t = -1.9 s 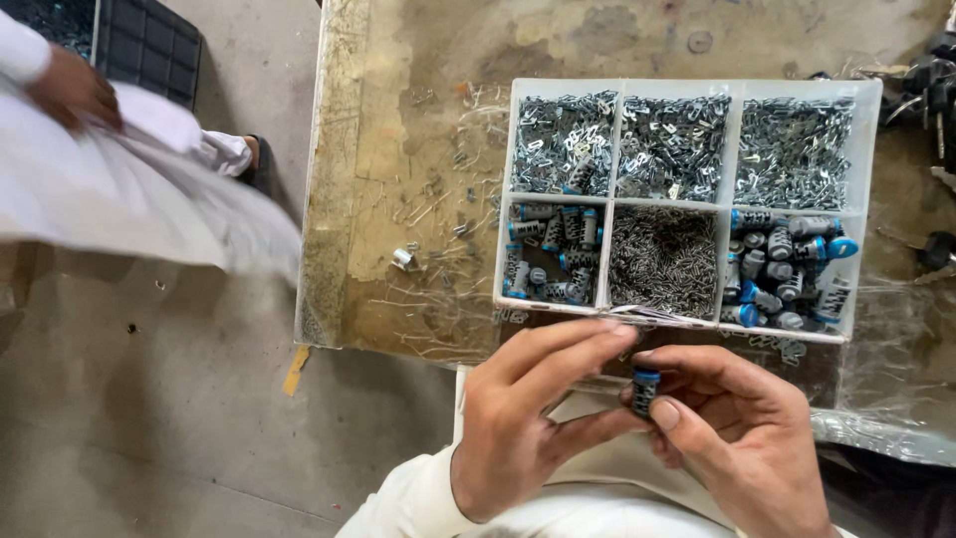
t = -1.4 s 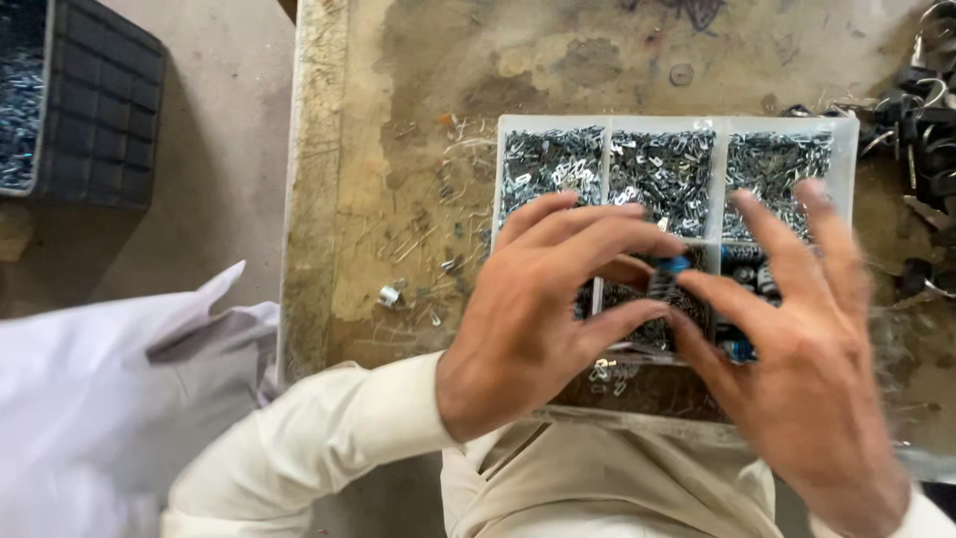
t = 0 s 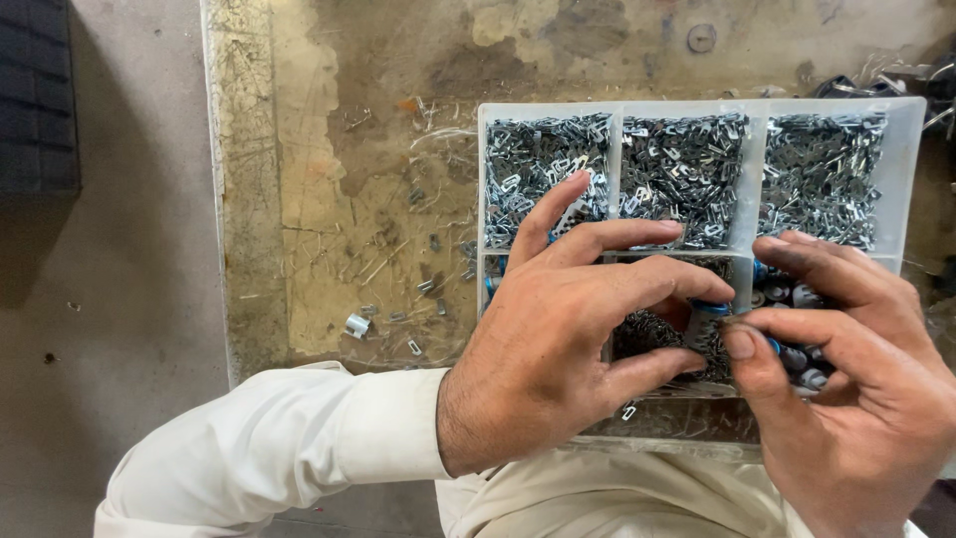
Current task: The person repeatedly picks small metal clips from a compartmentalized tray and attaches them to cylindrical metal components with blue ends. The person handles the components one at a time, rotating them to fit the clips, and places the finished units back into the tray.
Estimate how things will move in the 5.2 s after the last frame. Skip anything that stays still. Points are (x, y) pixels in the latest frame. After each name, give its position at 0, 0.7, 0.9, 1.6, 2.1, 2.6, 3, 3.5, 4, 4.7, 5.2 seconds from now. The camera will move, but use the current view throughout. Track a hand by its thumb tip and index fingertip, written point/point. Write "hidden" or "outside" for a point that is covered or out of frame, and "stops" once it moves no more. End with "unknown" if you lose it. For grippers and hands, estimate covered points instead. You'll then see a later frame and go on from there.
left hand: (686, 372)/(718, 290) (679, 364)/(727, 300) (680, 368)/(724, 302) (684, 369)/(720, 293) (685, 370)/(717, 293) (681, 347)/(723, 276) (688, 363)/(725, 284) (685, 375)/(721, 298) (681, 378)/(727, 303) (687, 371)/(728, 295) (697, 388)/(719, 301)
right hand: (731, 326)/(746, 322) (726, 333)/(749, 319) (722, 333)/(744, 319) (727, 341)/(745, 332) (728, 342)/(746, 333) (704, 354)/(719, 327) (717, 333)/(742, 312) (737, 352)/(748, 335) (729, 357)/(749, 339) (743, 345)/(754, 345) (746, 340)/(753, 346)

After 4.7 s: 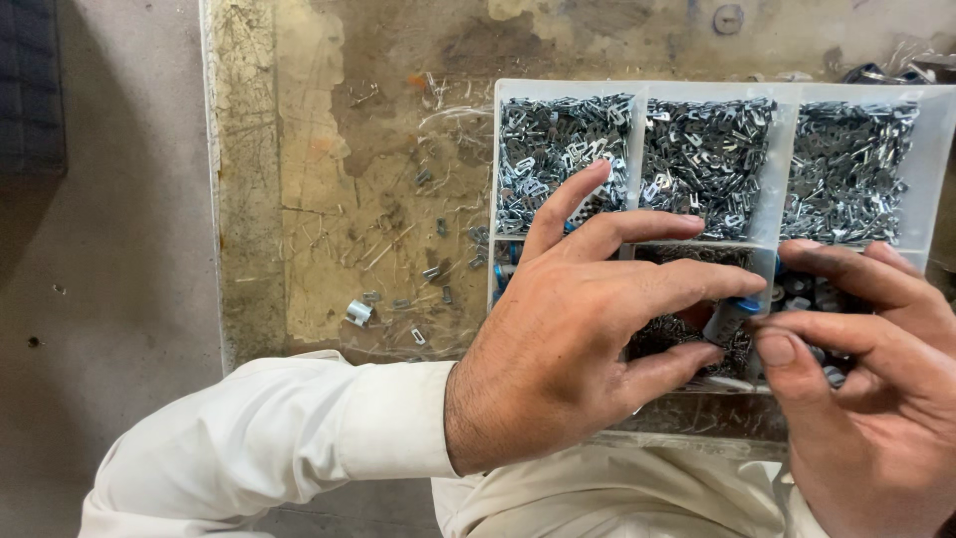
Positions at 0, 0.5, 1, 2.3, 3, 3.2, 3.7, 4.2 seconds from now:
grey lock cylinder with blue end: (729, 320) (731, 331) (726, 314) (736, 294) (655, 527) (660, 525) (687, 530) (686, 512)
black-headed keys on a ring: hidden hidden hidden hidden outside outside (868, 326) (842, 327)
left hand: (708, 366)/(757, 288) (718, 384)/(746, 294) (713, 359)/(750, 277) (711, 328)/(766, 254) outside/(647, 491) outside/(654, 491) outside/(684, 495) outside/(681, 479)
right hand: (761, 340)/(772, 341) (764, 335)/(770, 341) (741, 342)/(763, 313) (774, 329)/(782, 323) outside outside (870, 378)/(896, 345) (887, 397)/(933, 376)

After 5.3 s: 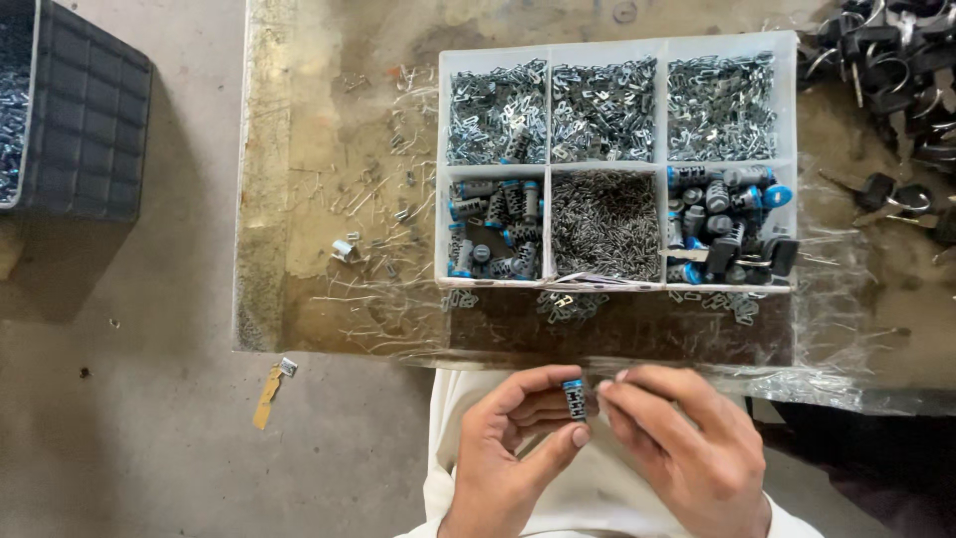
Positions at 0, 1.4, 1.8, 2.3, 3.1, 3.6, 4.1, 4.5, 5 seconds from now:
grey lock cylinder with blue end: (575, 399) (565, 403) (473, 385) (496, 385) (585, 410) (532, 391) (471, 378) (518, 388) (578, 400)
left hand: (586, 432)/(573, 375) (573, 437)/(567, 376) (488, 414)/(470, 362) (511, 409)/(489, 357) (587, 441)/(582, 378) (540, 424)/(531, 362) (481, 408)/(466, 352) (528, 417)/(511, 361) (582, 433)/(576, 366)
right hand: (608, 401)/(612, 380) (602, 394)/(601, 365) (498, 362)/(479, 320) (536, 391)/(533, 368) (604, 416)/(608, 391) (566, 383)/(551, 352) (500, 365)/(485, 326) (551, 397)/(548, 373) (595, 410)/(599, 384)

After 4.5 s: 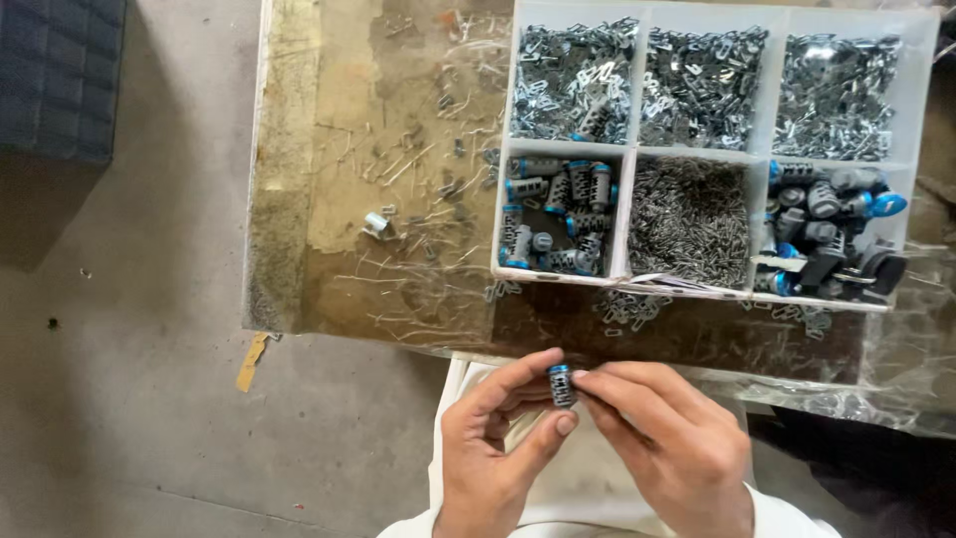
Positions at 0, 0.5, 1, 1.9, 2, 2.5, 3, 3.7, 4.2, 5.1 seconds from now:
grey lock cylinder with blue end: (560, 386) (631, 408) (637, 414) (666, 416) (668, 416) (664, 412) (658, 411) (658, 413) (501, 368) (594, 394)
left hand: (571, 419)/(553, 355) (633, 443)/(631, 370) (643, 450)/(632, 381) (677, 454)/(664, 381) (676, 455)/(666, 384) (664, 450)/(659, 378) (669, 452)/(655, 380) (658, 451)/(655, 377) (517, 396)/(492, 337) (598, 426)/(590, 359)
right hand: (598, 400)/(600, 376) (646, 418)/(656, 392) (758, 387)/(763, 356) (690, 425)/(706, 408) (684, 429)/(703, 407) (696, 430)/(701, 400) (710, 408)/(720, 391) (690, 442)/(689, 415) (539, 348)/(524, 294) (611, 414)/(620, 391)

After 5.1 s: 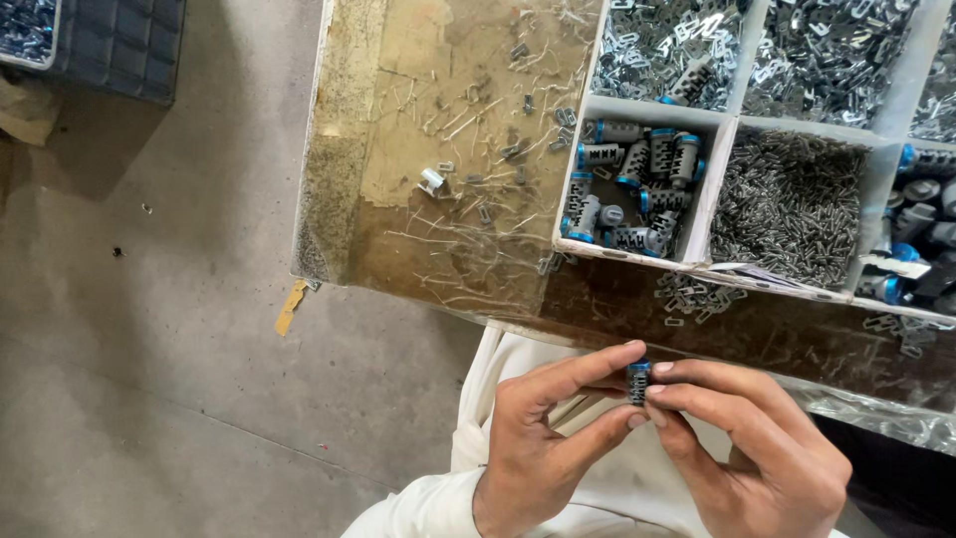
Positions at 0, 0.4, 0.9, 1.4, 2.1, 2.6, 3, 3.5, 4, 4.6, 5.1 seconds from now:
grey lock cylinder with blue end: (638, 383) (667, 389) (675, 417) (672, 407) hidden hidden hidden hidden hidden hidden hidden
black-headed keys on a ring: (935, 279) (935, 279) (949, 264) (758, 417) hidden hidden hidden hidden hidden hidden hidden
grey lock cylinder with blue end: (633, 164) (633, 164) (633, 164) (633, 164) hidden hidden (742, 404) (719, 385) (827, 175) (815, 154) (827, 147)
left hand: (640, 416)/(636, 345) (648, 414)/(656, 360) (670, 432)/(672, 395) (664, 428)/(663, 391) (636, 199)/(642, 150) (632, 156)/(642, 139) (713, 448)/(734, 428) (708, 434)/(722, 370) (788, 230)/(863, 103) (784, 206)/(849, 123) (800, 212)/(861, 120)
right hand: (654, 404)/(667, 382) (681, 403)/(693, 362) (944, 320)/outside (764, 406)/(761, 385) (724, 410)/(712, 370) (755, 384)/(751, 348) (747, 414)/(737, 362) (720, 402)/(731, 374) (768, 247)/(817, 181) (817, 243)/(847, 195) (826, 232)/(864, 191)

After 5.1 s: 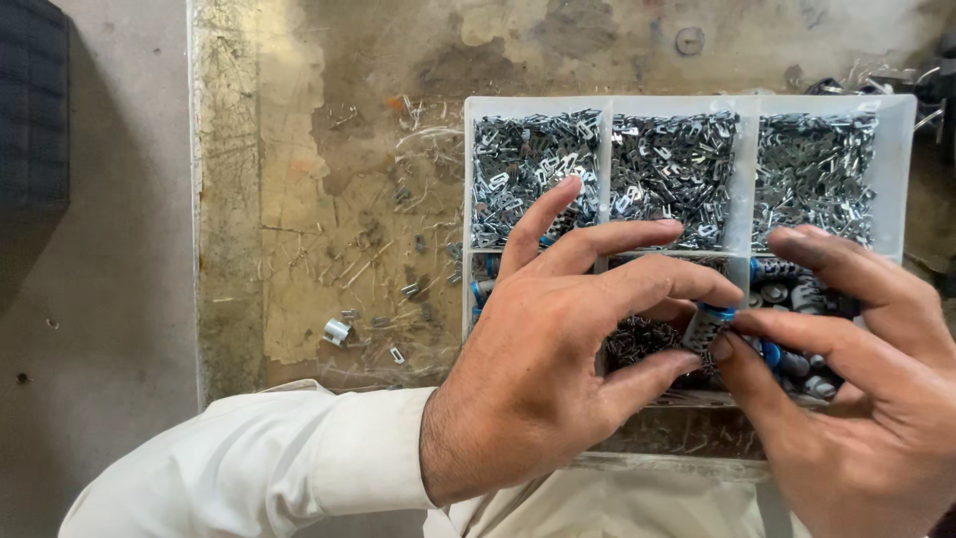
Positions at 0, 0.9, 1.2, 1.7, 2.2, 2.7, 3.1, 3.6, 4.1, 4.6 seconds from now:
right hand: (724, 346)/(749, 313) (722, 343)/(740, 321) (741, 350)/(753, 332) (727, 352)/(747, 334) (721, 359)/(746, 336) (727, 347)/(755, 351) (708, 343)/(738, 322) (702, 353)/(721, 321) (742, 324)/(764, 328) (741, 339)/(761, 346)

